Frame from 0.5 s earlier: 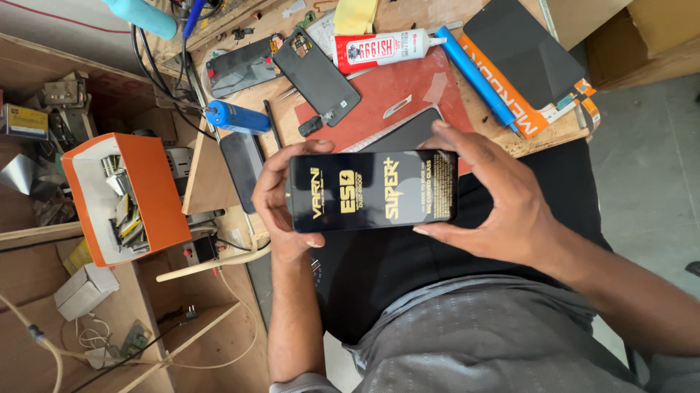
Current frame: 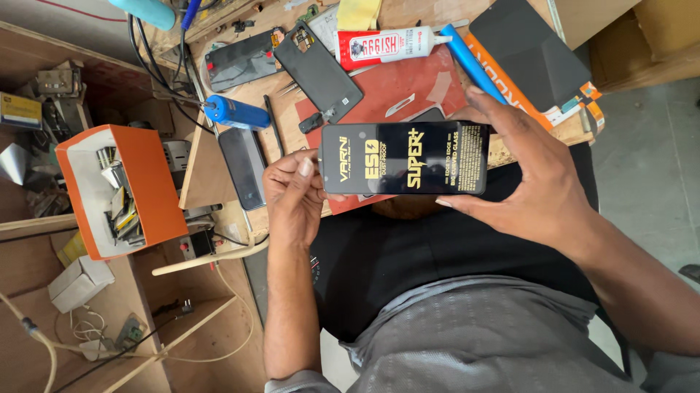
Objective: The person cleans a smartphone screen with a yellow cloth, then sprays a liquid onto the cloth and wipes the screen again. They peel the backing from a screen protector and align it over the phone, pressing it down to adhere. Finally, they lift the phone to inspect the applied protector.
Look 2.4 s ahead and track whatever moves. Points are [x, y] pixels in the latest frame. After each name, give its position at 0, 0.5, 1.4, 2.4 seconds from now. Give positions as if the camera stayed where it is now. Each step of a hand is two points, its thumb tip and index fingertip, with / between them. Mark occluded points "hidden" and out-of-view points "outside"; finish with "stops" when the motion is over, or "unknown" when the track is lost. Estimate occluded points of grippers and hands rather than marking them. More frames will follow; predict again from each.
black screen protector with gold lettering: [405, 158] [394, 176] [406, 136] [368, 0]
left hand: [304, 163]/[324, 154] [343, 172]/[343, 165] [338, 173]/[315, 142] [344, 221]/[312, 190]
right hand: [446, 200]/[477, 88] [441, 205]/[442, 124] [455, 163]/[475, 71] [456, 106]/[455, 85]

